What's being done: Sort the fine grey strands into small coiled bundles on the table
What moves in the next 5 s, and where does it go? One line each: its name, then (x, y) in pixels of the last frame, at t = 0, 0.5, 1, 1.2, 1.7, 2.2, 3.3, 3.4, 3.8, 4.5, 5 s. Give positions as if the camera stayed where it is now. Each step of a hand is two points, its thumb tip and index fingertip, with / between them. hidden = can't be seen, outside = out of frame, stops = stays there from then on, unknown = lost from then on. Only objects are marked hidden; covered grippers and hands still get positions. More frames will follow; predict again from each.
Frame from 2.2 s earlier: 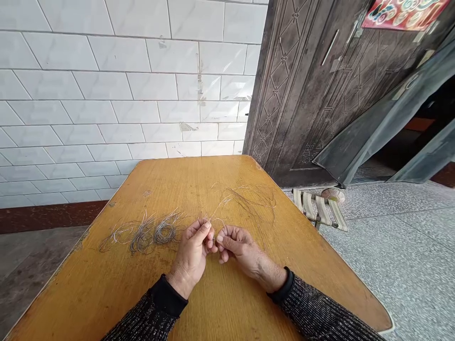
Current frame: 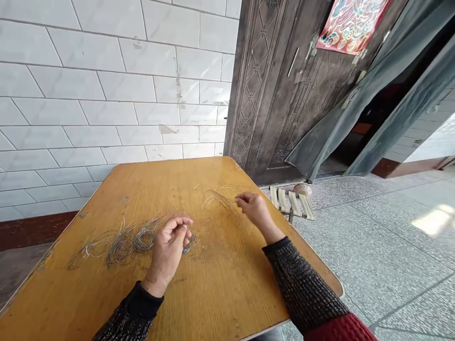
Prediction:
fine grey strand: hidden hidden (229, 200) (230, 200) (233, 194) (214, 222) (204, 214) (204, 215) (193, 216) (201, 223) (199, 219)
left hand: (187, 227)/(190, 226) (196, 234)/(201, 235) (197, 235)/(202, 237) (197, 235)/(202, 237) (194, 234)/(200, 235) (197, 225)/(203, 226) (195, 228)/(193, 222) (195, 229)/(193, 223) (195, 227)/(193, 223) (195, 226)/(196, 226) (197, 229)/(202, 221)
right hand: (236, 202)/(233, 204) (239, 200)/(238, 205) (236, 205)/(236, 208) (238, 201)/(236, 205) (239, 191)/(237, 198) (225, 216)/(229, 221) (217, 212)/(211, 212) (216, 212)/(209, 210) (211, 218)/(203, 215) (211, 226)/(207, 219) (215, 228)/(202, 226)

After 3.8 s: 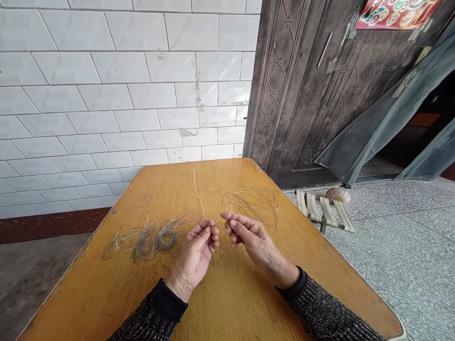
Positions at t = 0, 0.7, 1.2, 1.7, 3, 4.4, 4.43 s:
fine grey strand: (212, 218) (220, 225) (218, 222) (220, 225) (223, 233) stops
left hand: (214, 230)/(212, 225) (214, 228)/(215, 229) (216, 232)/(221, 224) (214, 236)/(226, 229) (215, 246)/(224, 251) (223, 242)/(221, 238) (223, 242)/(221, 238)
right hand: (231, 222)/(222, 217) (230, 230)/(226, 222) (235, 232)/(221, 229) (235, 233)/(223, 231) (232, 231)/(226, 227) (226, 226)/(229, 234) (225, 226)/(228, 234)

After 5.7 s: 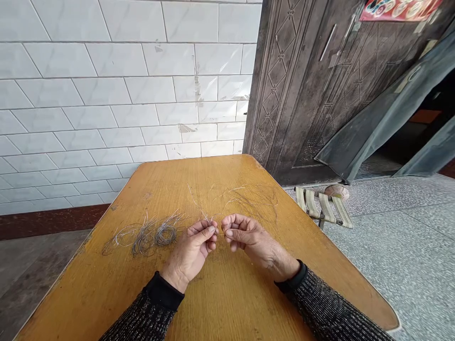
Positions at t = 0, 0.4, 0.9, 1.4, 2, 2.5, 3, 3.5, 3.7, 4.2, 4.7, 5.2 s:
fine grey strand: (218, 227) (219, 228) (217, 226) (218, 228) (218, 228) (223, 233) (225, 231) (222, 235) (220, 236) (222, 233) stops
left hand: (217, 229)/(216, 226) (217, 229)/(215, 226) (215, 228)/(214, 225) (218, 228)/(216, 227) (217, 229)/(220, 227) (222, 236)/(228, 233) (225, 235)/(228, 239) (219, 238)/(224, 246) (219, 238)/(221, 247) (223, 234)/(222, 240) (223, 234)/(222, 237) (222, 232)/(222, 233)
right hand: (227, 232)/(225, 226) (228, 228)/(225, 226) (228, 230)/(225, 225) (224, 231)/(226, 225) (224, 230)/(225, 226) (224, 227)/(226, 228) (229, 228)/(227, 233) (226, 230)/(220, 230) (225, 235)/(213, 229) (226, 229)/(220, 224) (228, 226)/(223, 223) (230, 225)/(222, 220)

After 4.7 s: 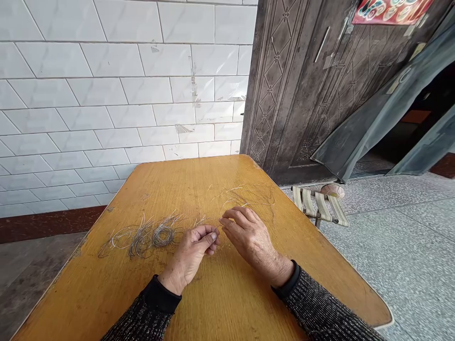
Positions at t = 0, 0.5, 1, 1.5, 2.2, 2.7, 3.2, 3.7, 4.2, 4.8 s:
fine grey strand: (220, 233) (220, 233) (221, 232) (221, 235) (222, 236) (222, 233) (221, 231) (220, 228) (220, 227) (215, 221)
left hand: (220, 234)/(220, 238) (219, 232)/(219, 233) (221, 235)/(222, 234) (220, 240)/(220, 242) (220, 234)/(219, 239) (222, 233)/(220, 235) (220, 230)/(218, 238) (217, 228)/(217, 230) (217, 228)/(217, 229) (208, 223)/(208, 222)

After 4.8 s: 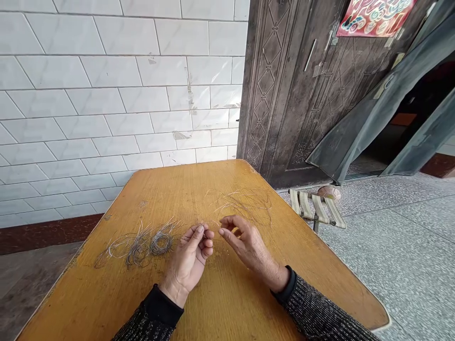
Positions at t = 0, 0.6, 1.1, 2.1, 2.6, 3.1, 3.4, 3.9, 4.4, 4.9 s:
fine grey strand: (213, 227) (216, 233) (216, 235) (216, 231) (217, 230) (219, 233) (220, 238) (218, 240) stops
left hand: (206, 230)/(205, 229) (208, 230)/(210, 229) (212, 233)/(213, 232) (214, 238)/(215, 230) (216, 238)/(216, 232) (218, 239)/(218, 238) (219, 239)/(222, 236) (217, 239)/(220, 235) (217, 238)/(219, 235) (217, 239)/(217, 236)
right hand: (222, 229)/(222, 227) (224, 225)/(228, 233) (221, 226)/(223, 232) (225, 223)/(227, 233) (225, 223)/(228, 233) (223, 226)/(223, 224) (223, 230)/(218, 234) (221, 232)/(215, 238) (221, 231)/(215, 231) (226, 233)/(214, 234)

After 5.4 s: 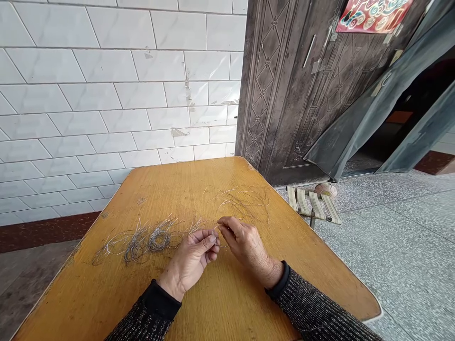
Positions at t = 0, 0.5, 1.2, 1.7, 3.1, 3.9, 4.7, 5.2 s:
fine grey strand: (218, 235) (215, 230) (213, 233) (212, 228) (195, 239) hidden hidden hidden
fine grey strand: hidden hidden hidden hidden hidden hidden (245, 201) (247, 191)
left hand: (218, 238)/(216, 238) (211, 231)/(209, 232) (211, 231)/(207, 233) (204, 226)/(209, 229) (191, 217)/(194, 217) (213, 234)/(217, 235) stops
right hand: (222, 227)/(217, 225) (222, 223)/(222, 234) (220, 235)/(221, 232) (222, 233)/(219, 226) (218, 226)/(214, 224) (251, 204)/(249, 206) (251, 200)/(249, 203) (257, 192)/(251, 190)

